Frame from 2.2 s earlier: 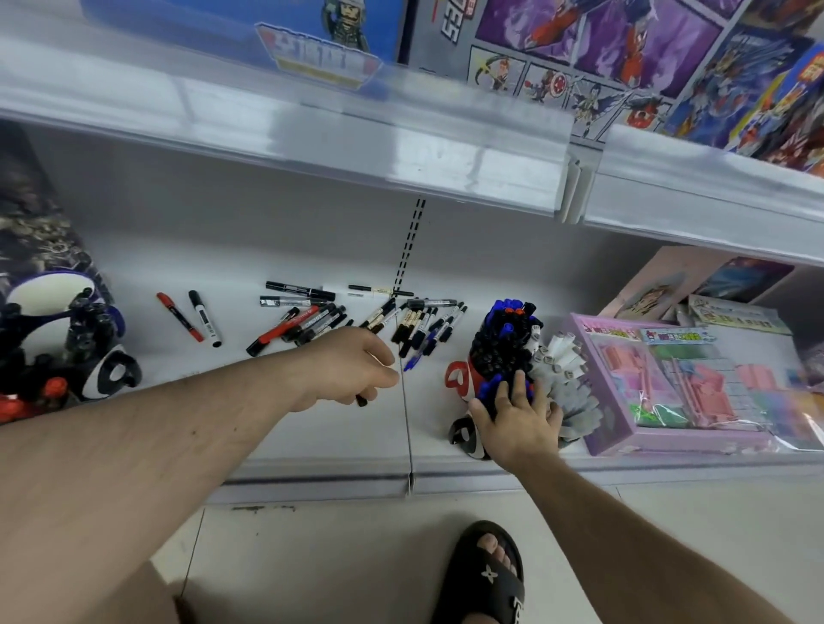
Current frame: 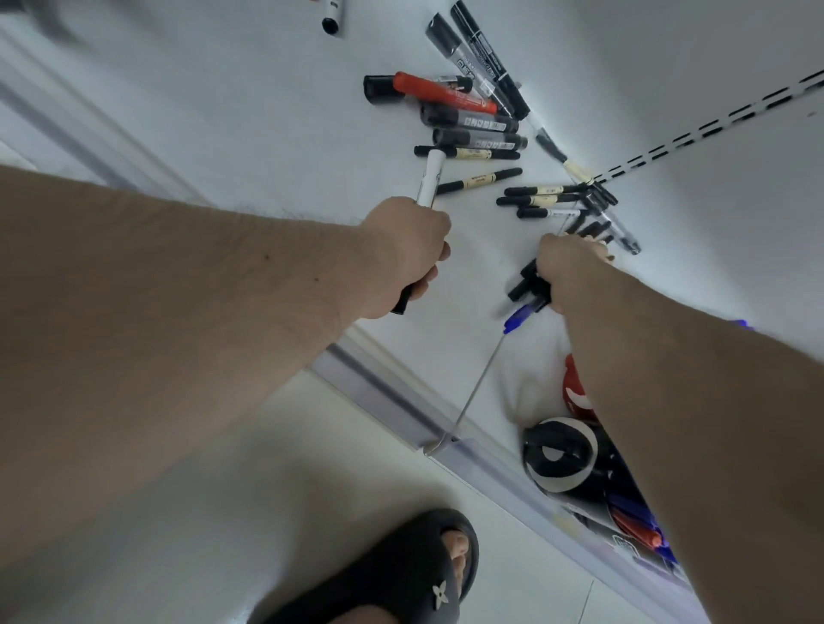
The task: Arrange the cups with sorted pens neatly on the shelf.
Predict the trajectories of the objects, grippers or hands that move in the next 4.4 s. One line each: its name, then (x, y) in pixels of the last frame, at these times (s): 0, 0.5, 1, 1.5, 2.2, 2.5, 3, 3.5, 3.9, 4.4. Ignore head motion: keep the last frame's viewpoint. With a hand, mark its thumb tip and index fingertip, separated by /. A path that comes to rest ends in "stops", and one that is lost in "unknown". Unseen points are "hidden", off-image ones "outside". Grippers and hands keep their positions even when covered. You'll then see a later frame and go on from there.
bunch of black markers with cream labels: (556, 261) (546, 321) hidden hidden hidden hidden hidden hidden hidden hidden
thick white marker with black cap: (420, 229) (381, 245) (436, 360) (371, 416) hidden hidden hidden hidden hidden hidden
blue ballpoint pen: (530, 309) (490, 381) (443, 477) hidden hidden hidden hidden hidden hidden hidden
left hand: (435, 224)/(439, 229) (403, 240)/(410, 245) (511, 308)/(495, 361) (517, 316)/(466, 404) (753, 552)/outside (582, 454)/(556, 447) (373, 243)/(338, 268) outside outside (109, 9)/(70, 27)
right hand: (549, 250)/(564, 255) (511, 297)/(548, 288) (523, 278)/(540, 280) (523, 522)/(560, 487) outside/(486, 423) unknown

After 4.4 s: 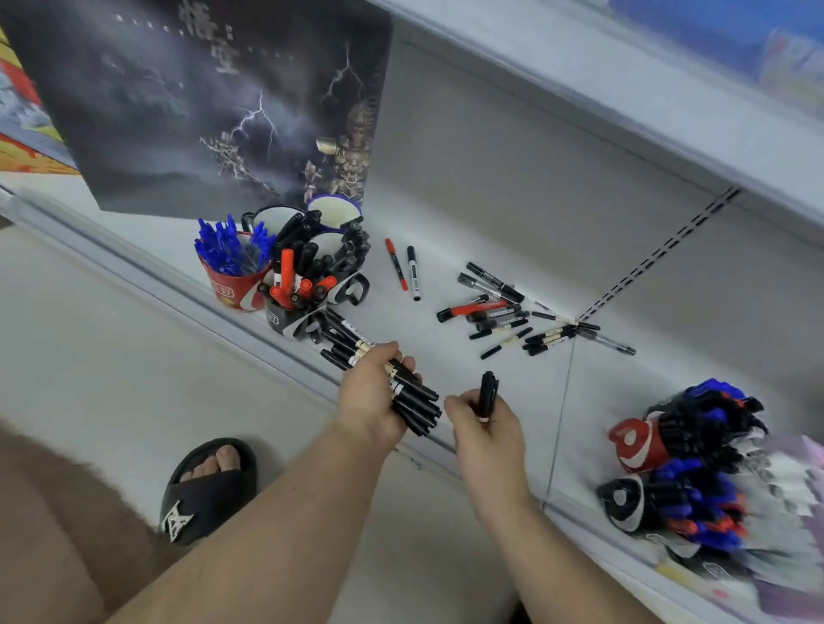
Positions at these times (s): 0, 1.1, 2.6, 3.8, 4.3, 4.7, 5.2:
bunch of black markers with cream labels: (379, 373) (551, 468) (617, 431) (630, 422) (673, 457) (668, 463) (667, 462)
black marker with white label: (485, 405) (732, 476) outside hidden hidden hidden hidden
pair of black markers with white labels: hidden hidden (645, 403) (655, 392) (713, 421) (715, 439) (736, 461)
left hand: (405, 349)/(402, 357) (603, 493)/(610, 485) (670, 435)/(654, 433) (680, 430)/(680, 435) (735, 452)/(764, 475) (720, 452)/(744, 480) (747, 472)/(749, 478)
right hand: (443, 398)/(454, 416) (637, 430)/(636, 436) outside (685, 367)/(671, 386) (696, 391)/(707, 410) (704, 412)/(737, 420) (742, 412)/(749, 417)

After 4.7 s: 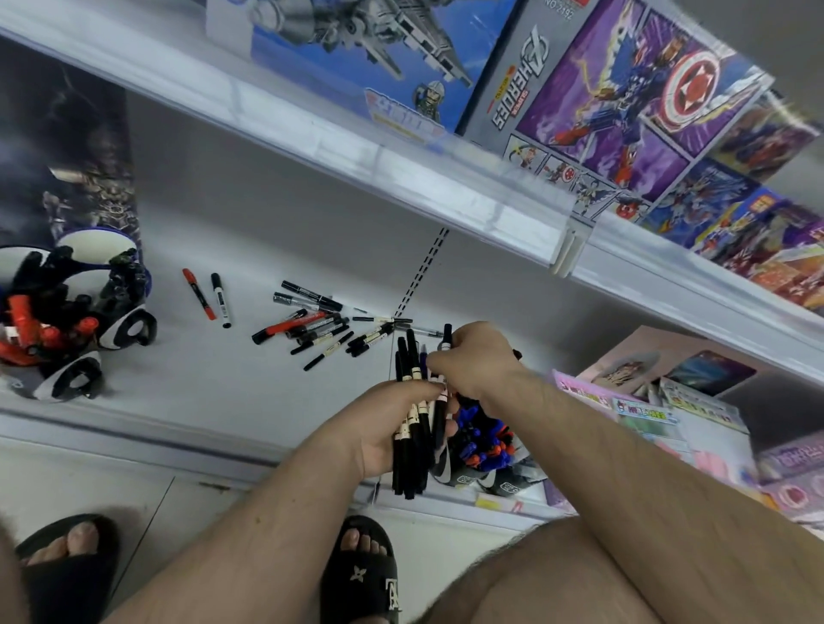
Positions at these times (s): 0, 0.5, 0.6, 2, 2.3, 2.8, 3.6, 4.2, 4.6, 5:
bunch of black markers with cream labels: (413, 412) (414, 411) (419, 410) (388, 385) (395, 391) (380, 388) (393, 395) (380, 396) stops
thick white marker with black cap: hidden hidden hidden hidden hidden hidden (408, 373) (446, 352) (445, 411) (452, 362)
blue ballpoint pen: hidden hidden hidden hidden hidden hidden (414, 385) (457, 362) (480, 402) (535, 373)
pair of black markers with white labels: (443, 383) (462, 396) (458, 394) (502, 356) (523, 375) (496, 384) hidden hidden hidden hidden
left hand: (445, 392)/(458, 407) (461, 401)/(462, 405) (472, 402)/(464, 396) (413, 362)/(404, 365) (426, 371)/(413, 372) (411, 371)/(400, 372) (421, 401)/(429, 376) (410, 372)/(422, 363) (416, 346)/(420, 361) (404, 356)/(411, 360)
right hand: (439, 366)/(454, 365) (460, 358)/(464, 361) (457, 355)/(462, 361) (540, 339)/(527, 331) (557, 364)/(544, 356) (517, 375)/(501, 371) (417, 330)/(417, 345) (447, 301)/(447, 325) (407, 371)/(424, 388) (507, 313)/(506, 336)

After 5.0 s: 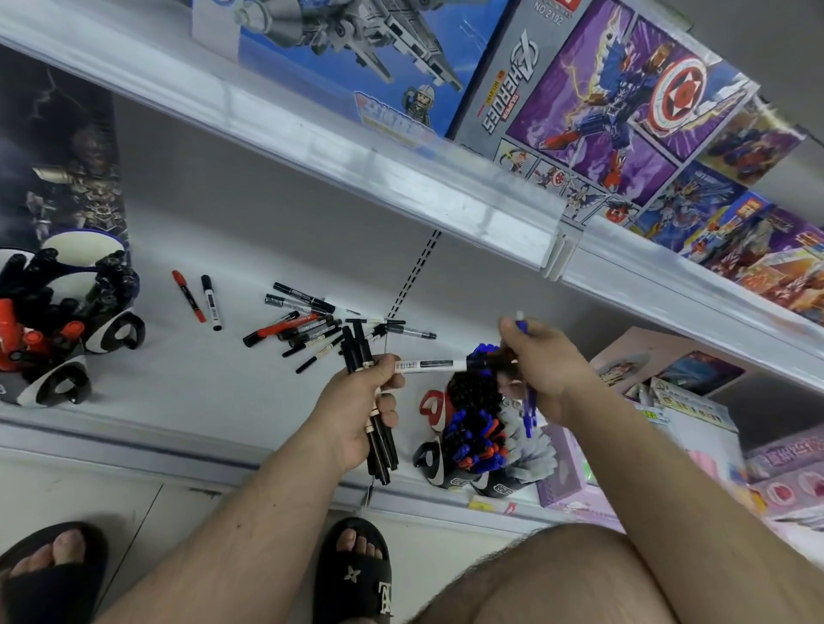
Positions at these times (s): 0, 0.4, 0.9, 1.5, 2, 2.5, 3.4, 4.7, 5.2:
bunch of black markers with cream labels: (369, 401) (394, 420) (205, 349) outside outside outside outside outside outside
thick white marker with black cap: (444, 365) (469, 375) (320, 311) (77, 289) hidden hidden hidden hidden hidden
blue ballpoint pen: (527, 376) (546, 383) (400, 315) (147, 271) (66, 315) outside outside hidden hidden
small bunch of black markers with white labels: hidden hidden hidden hidden hidden hidden hidden outside (72, 238)
left hand: (396, 360)/(403, 363) (421, 386)/(426, 387) (257, 308)/(258, 322) outside outside outside outside outside/(9, 117) (11, 202)/(58, 194)
right hand: (498, 315)/(498, 339) (505, 344)/(508, 358) (362, 287)/(361, 293) (114, 269)/(117, 270) (7, 316)/(22, 320) outside outside outside (134, 280)/(102, 268)

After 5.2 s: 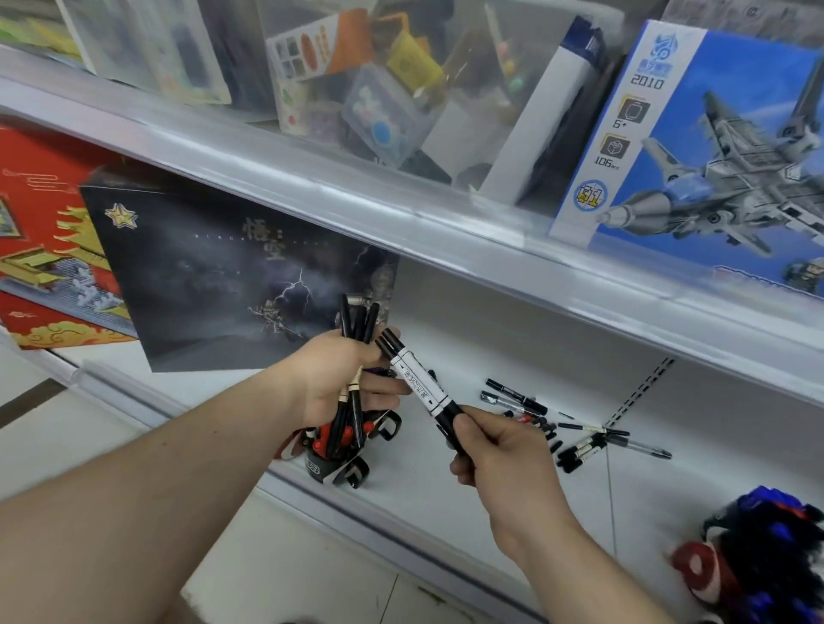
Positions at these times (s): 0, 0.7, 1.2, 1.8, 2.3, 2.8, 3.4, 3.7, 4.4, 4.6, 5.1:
bunch of black markers with cream labels: (350, 380) (601, 459) (675, 517) (674, 521) (692, 497) (626, 430) (479, 432) (403, 439) (403, 450) (411, 424) (409, 367)
small bunch of black markers with white labels: (420, 382) (698, 456) outside (804, 568) hidden hidden hidden hidden hidden hidden hidden
left hand: (382, 352)/(405, 342) (644, 452)/(654, 449) (737, 492)/(713, 511) (702, 486)/(713, 509) (698, 452)/(718, 465) (629, 381)/(648, 387) (459, 392)/(455, 411) (400, 378)/(374, 429) (395, 413)/(398, 417) (407, 390)/(408, 386) (421, 386)/(410, 403)
right hand: (459, 419)/(439, 409) (784, 451)/(779, 452) outside outside/(819, 560) (751, 487)/(744, 522) (598, 467)/(592, 474) (494, 460)/(482, 478) (424, 463)/(410, 479) (368, 445)/(361, 413) (385, 415)/(384, 402) (419, 348)/(444, 322)

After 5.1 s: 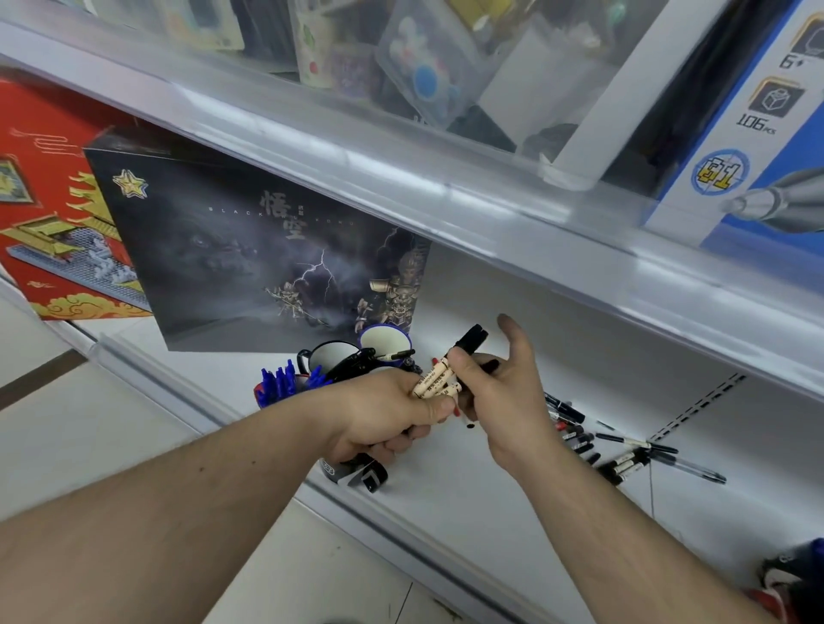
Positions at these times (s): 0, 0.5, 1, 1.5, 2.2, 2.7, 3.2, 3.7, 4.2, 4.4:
bunch of black markers with cream labels: (440, 377) (447, 342) (391, 344) (392, 348) (393, 353) (393, 353) hidden hidden hidden hidden
red marker and white marker pair: (455, 389) (455, 389) (455, 389) (455, 389) (458, 433) (467, 431) (528, 538) (530, 538) (536, 562) (532, 567)
handful of black and cream markers with a clear pen: (631, 461) (631, 461) (631, 461) (631, 461) (631, 461) (631, 461) (629, 455) (622, 451) (564, 498) (576, 539)
left hand: (453, 398)/(439, 418) (379, 337)/(365, 363) (360, 349)/(363, 361) (409, 354)/(408, 364) (444, 398)/(436, 399) (470, 391)/(476, 398) (536, 526)/(533, 517) (532, 516)/(538, 513) (539, 533)/(541, 534) (541, 528)/(540, 540)
right hand: (452, 351)/(482, 321) (492, 318)/(482, 323) (413, 323)/(405, 326) (466, 373)/(465, 363) (459, 437)/(460, 433) (547, 421)/(540, 426) (644, 485)/(657, 459) (622, 480)/(628, 434) (574, 516)/(581, 501) (581, 554)/(570, 533)

